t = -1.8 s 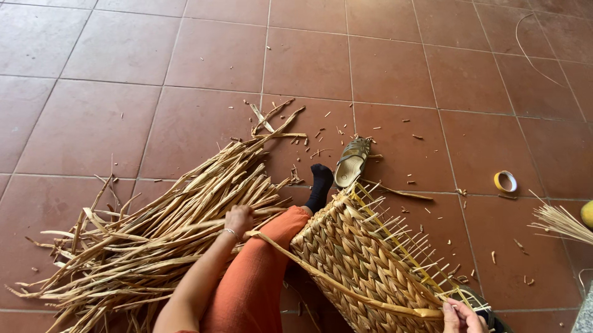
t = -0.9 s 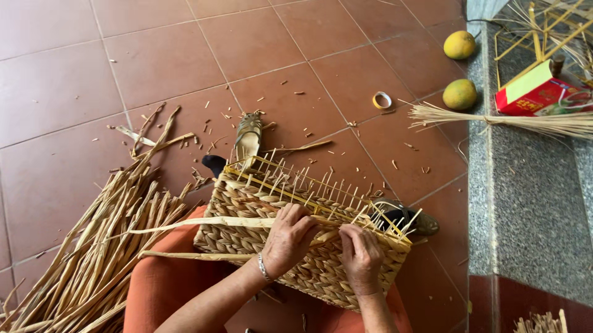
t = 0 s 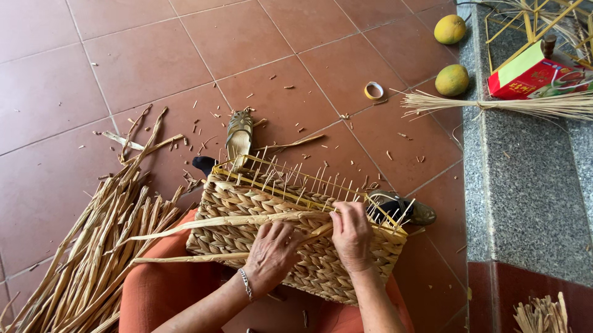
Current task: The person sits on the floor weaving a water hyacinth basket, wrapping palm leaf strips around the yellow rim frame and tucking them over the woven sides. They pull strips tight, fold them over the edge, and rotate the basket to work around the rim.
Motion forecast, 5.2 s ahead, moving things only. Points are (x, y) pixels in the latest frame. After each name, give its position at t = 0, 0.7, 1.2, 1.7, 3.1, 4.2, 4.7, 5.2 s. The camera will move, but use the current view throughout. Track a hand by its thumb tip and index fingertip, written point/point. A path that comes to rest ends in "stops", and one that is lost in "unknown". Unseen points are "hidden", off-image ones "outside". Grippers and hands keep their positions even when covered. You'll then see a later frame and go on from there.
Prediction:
long tan water hyacinth strip: (208, 258) (186, 100) (171, 113) (214, 163) (179, 270) (219, 199) (277, 174) (270, 171)
pale tapered water hyacinth strip: (227, 220) (224, 223) (223, 225) (206, 225) (227, 223) (213, 224) (225, 223) (218, 235)
left hand: (295, 251)/(301, 235) (305, 224)/(314, 213) (313, 231)/(328, 213) (298, 203)/(310, 192) (323, 240)/(322, 215) (290, 205)/(296, 201) (320, 215)/(326, 201) (305, 233)/(321, 220)
right hand: (333, 211)/(336, 207) (332, 220)/(331, 214) (330, 219)/(333, 209) (325, 219)/(325, 211) (322, 221)/(325, 210) (325, 220)/(325, 216) (334, 219)/(334, 212) (328, 213)/(322, 211)

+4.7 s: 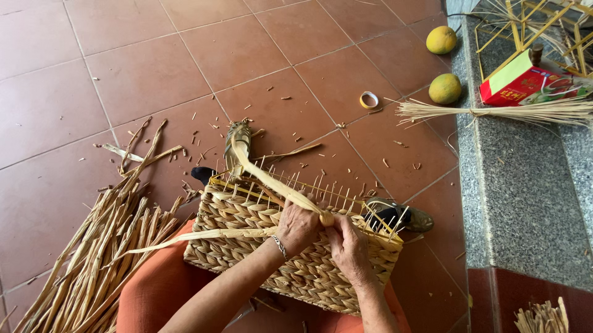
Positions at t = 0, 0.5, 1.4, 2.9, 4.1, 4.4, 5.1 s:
long tan water hyacinth strip: (273, 183) (266, 181) (180, 216) (199, 230) (211, 238) (210, 232) (207, 230)
pale tapered water hyacinth strip: (222, 233) (215, 245) (241, 245) (285, 151) (309, 190) (304, 193) (291, 221)
left hand: (317, 224)/(322, 210) (302, 241)/(318, 228) (245, 214)/(245, 207) (311, 242)/(320, 223) (286, 228)/(303, 226) (294, 240)/(308, 240) (287, 211)/(277, 200)
right hand: (330, 227)/(330, 219) (324, 221)/(319, 219) (321, 218)/(328, 212) (306, 249)/(308, 245) (288, 266)/(302, 259) (289, 261)/(301, 250) (307, 245)/(324, 231)

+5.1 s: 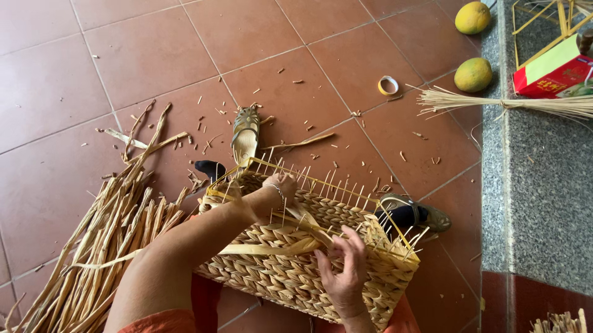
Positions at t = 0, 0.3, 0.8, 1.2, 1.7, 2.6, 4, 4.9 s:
pale tapered water hyacinth strip: (301, 217) (362, 277) (269, 195) (268, 189) (287, 204) (267, 205) (313, 204) (251, 205)
left hand: (297, 208)/(287, 195) (303, 218)/(309, 215) (233, 150)/(223, 146) (209, 109)/(203, 127) (309, 206)/(319, 195) (284, 210)/(285, 206) (318, 191)/(309, 191) (257, 254)/(252, 248)
right hand: (319, 251)/(338, 238) (386, 255)/(403, 255) (391, 256)/(416, 244) (389, 254)/(412, 242) (342, 266)/(356, 247) (331, 238)/(335, 224) (331, 226)/(334, 212) (343, 228)/(338, 214)

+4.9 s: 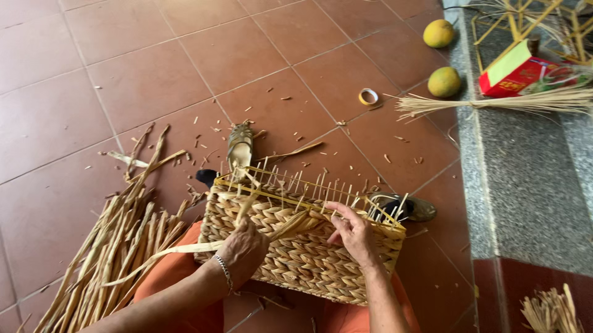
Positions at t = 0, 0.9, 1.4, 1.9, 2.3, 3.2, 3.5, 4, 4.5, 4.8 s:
woven water hyacinth basket with yellow rim frame: (304, 242) (297, 238) (310, 260) (322, 259) (326, 263) stops
long tan water hyacinth strip: (190, 248) (190, 248) (190, 248) (190, 248) (215, 307) (204, 227) (212, 249) (213, 263) (291, 233) (219, 241)
pale tapered water hyacinth strip: (248, 205) (239, 213) (223, 238) (177, 241) (231, 247) (230, 249) (227, 252) (216, 252) (218, 254) (221, 253)
left hand: (256, 250)/(252, 244) (222, 220)/(208, 183) (213, 244)/(214, 228) (217, 256)/(221, 248) (290, 267)/(307, 242) (310, 250)/(325, 234) (295, 242)/(298, 217) (274, 226)/(279, 219) (290, 230)/(288, 220) (283, 238)/(294, 226)
right hand: (333, 219)/(328, 207) (384, 248)/(391, 238) (409, 255)/(412, 248) (415, 257)/(429, 249) (343, 240)/(337, 231) (334, 236)/(332, 230) (335, 235)/(329, 225) (328, 232)/(327, 228) (320, 238)/(320, 233) (325, 240)/(326, 234)

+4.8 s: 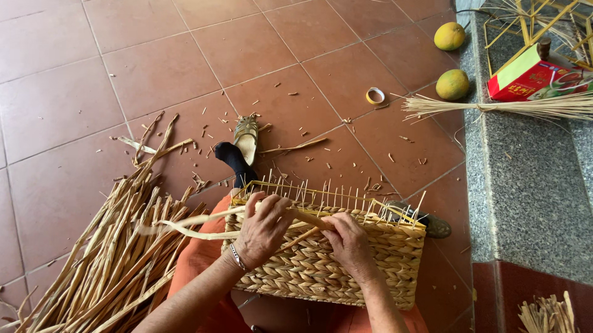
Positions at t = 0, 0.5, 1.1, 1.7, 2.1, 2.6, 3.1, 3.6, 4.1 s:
long tan water hyacinth strip: (218, 216) (251, 226) (233, 222) (263, 232) (197, 260) (204, 252) (228, 227) (226, 242) (211, 239)
pale tapered water hyacinth strip: (221, 236) (220, 234) (231, 254) (212, 241) (218, 223) (221, 226) (204, 224) (228, 265) (211, 254)
left hand: (281, 222)/(292, 211) (326, 226)/(324, 220) (310, 241)/(316, 230) (273, 233)/(267, 235) (280, 248)/(276, 231) (284, 236)/(289, 224) (294, 229)/(301, 205) (307, 238)/(310, 236) (269, 228)/(273, 215)
right hand: (323, 229)/(324, 223) (331, 226)/(329, 217) (320, 222)/(319, 218) (319, 215)/(324, 214) (318, 212)/(314, 213) (315, 233)/(309, 220) (319, 219)/(319, 216) (312, 218)/(309, 212) (307, 219)/(309, 219)

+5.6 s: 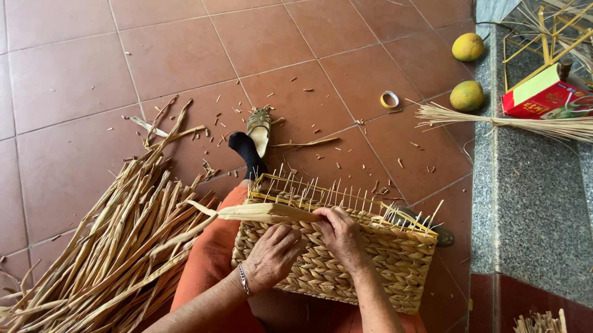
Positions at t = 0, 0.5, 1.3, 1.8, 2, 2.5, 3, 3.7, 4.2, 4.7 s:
long tan water hyacinth strip: (227, 214) (231, 219) (214, 254) (195, 272) (195, 275) (202, 278) (203, 271) (256, 188) (245, 203) (268, 222)
pale tapered water hyacinth strip: (218, 214) (227, 214) (232, 215) (242, 219) (242, 220) (244, 217) (244, 214) (226, 234) (224, 234) (259, 245)
left hand: (295, 259)/(308, 240) (270, 227)/(283, 204) (287, 221)/(283, 200) (304, 241)/(300, 238) (310, 247)/(304, 216) (312, 238)/(310, 221) (312, 226)/(309, 222) (309, 221)/(301, 211) (287, 223)/(294, 209) (236, 225)/(255, 220)

